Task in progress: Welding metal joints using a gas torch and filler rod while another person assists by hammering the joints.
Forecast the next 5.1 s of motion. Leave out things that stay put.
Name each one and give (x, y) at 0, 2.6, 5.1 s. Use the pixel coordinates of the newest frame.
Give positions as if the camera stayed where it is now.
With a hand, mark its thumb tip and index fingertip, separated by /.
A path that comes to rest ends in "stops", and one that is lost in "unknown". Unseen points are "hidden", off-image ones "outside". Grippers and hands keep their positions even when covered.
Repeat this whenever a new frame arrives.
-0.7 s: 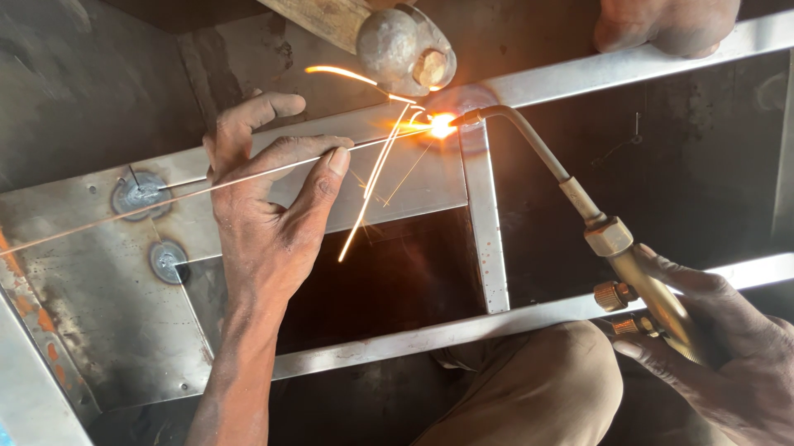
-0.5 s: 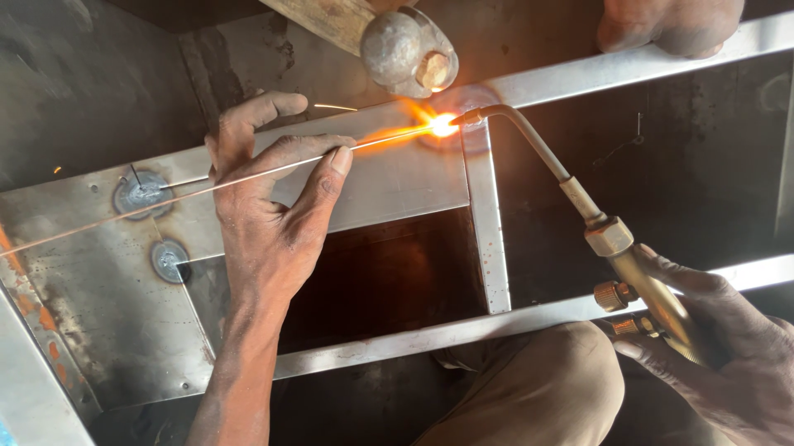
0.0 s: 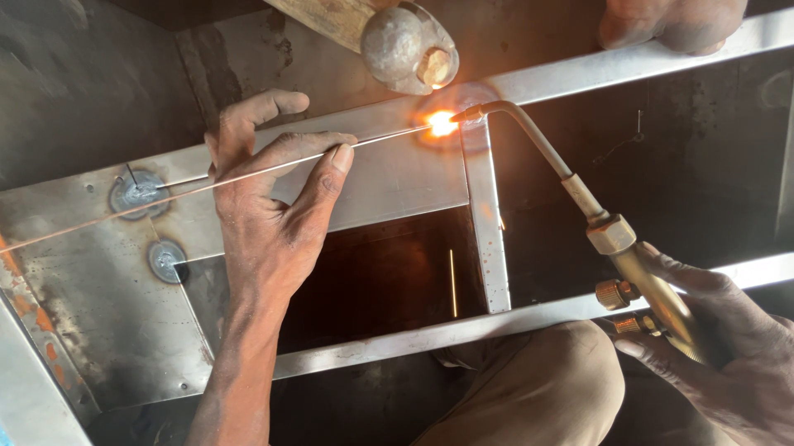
thin copper-colored filler rod: (213, 186) (129, 351) outside
left hand: (357, 157)/(349, 147) outside outside

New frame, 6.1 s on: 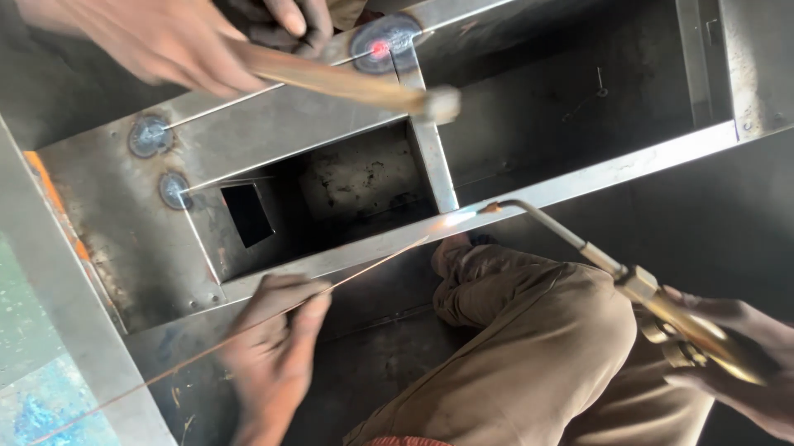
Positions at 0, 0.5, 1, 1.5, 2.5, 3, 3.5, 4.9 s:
brass gas welding torch: (636, 284) (612, 273) (616, 273) (614, 271) (614, 269) (617, 270) (626, 274) (625, 274)
thin copper-colored filler rod: (236, 336) (254, 315) (259, 304) (262, 300) stops
left hand: (316, 294)/(318, 284) (384, 256)/(381, 247) (385, 253)/(383, 244) (385, 250)/(383, 243) (386, 249)/(384, 239) (391, 251)/(388, 239) stops
right hand: (672, 361)/(664, 304) (654, 357)/(644, 293) (660, 356)/(643, 294) (662, 354)/(646, 296) (663, 354)/(647, 293) (666, 355)/(647, 291) (658, 359)/(641, 295) (672, 362)/(660, 290)

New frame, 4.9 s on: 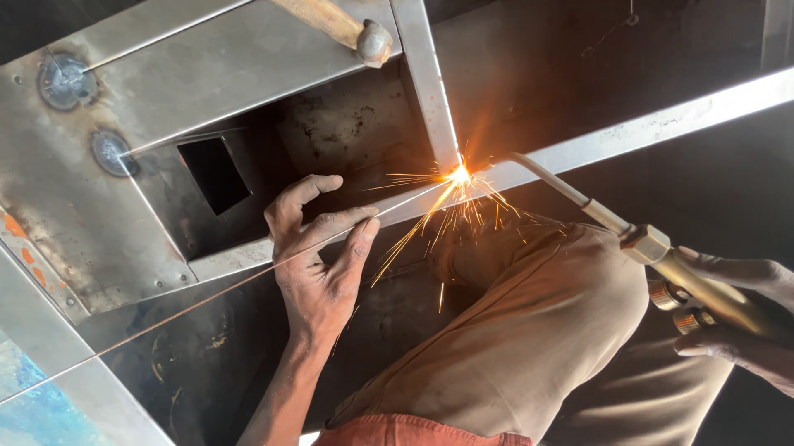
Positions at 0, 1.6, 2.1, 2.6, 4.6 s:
brass gas welding torch: (645, 244) (619, 258) hidden hidden hidden
thin copper-colored filler rod: (230, 287) (239, 317) (236, 296) (238, 286) (231, 286)
left hand: (380, 226)/(374, 213) (393, 229)/(384, 218) (364, 236)/(359, 223) (336, 247)/(331, 233) (332, 248)/(323, 233)
right hand: (688, 340)/(686, 265) (665, 354)/(649, 292) unknown

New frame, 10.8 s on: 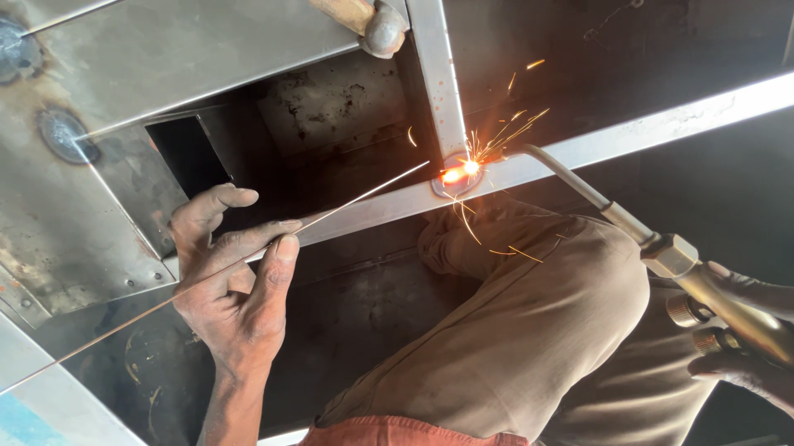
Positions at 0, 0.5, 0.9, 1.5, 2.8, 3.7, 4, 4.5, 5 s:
brass gas welding torch: hidden (729, 172) outside outside outside outside outside outside outside
thin copper-colored filler rod: (217, 275) (203, 265) (210, 357) hidden (457, 357) (463, 332) (459, 340) (457, 344) (456, 348)
left hand: (297, 239)/(296, 246) (248, 229)/(241, 212) (183, 372)/(190, 354) unknown

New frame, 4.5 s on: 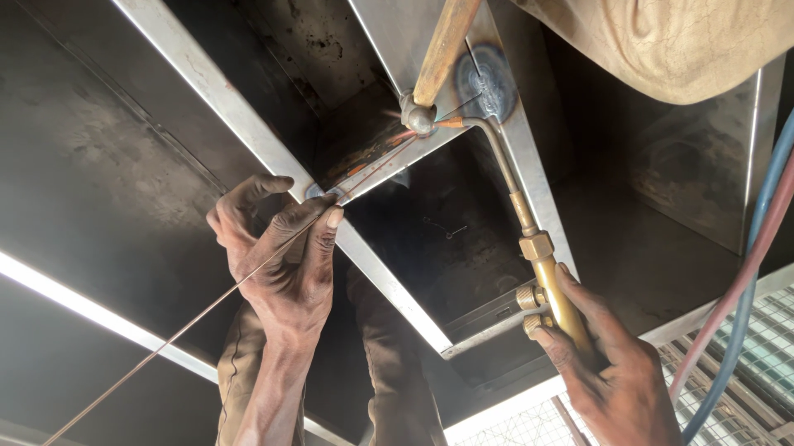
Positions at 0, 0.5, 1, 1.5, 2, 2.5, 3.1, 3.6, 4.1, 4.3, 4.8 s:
thin copper-colored filler rod: (238, 285) (233, 286) (235, 288) (240, 292) (210, 288) (203, 291) (218, 295) (231, 296) stops
left hand: (349, 217)/(329, 199) (347, 213)/(328, 198) (349, 216)/(329, 199) (348, 213)/(332, 200) (334, 211)/(317, 201) (333, 213)/(316, 201) (342, 212)/(323, 194) stops
right hand: (542, 339)/(556, 276) (544, 338)/(556, 274) (540, 339)/(553, 276) (533, 346)/(546, 288) (553, 342)/(566, 277) (552, 340)/(568, 276) (553, 340)/(567, 279) stops

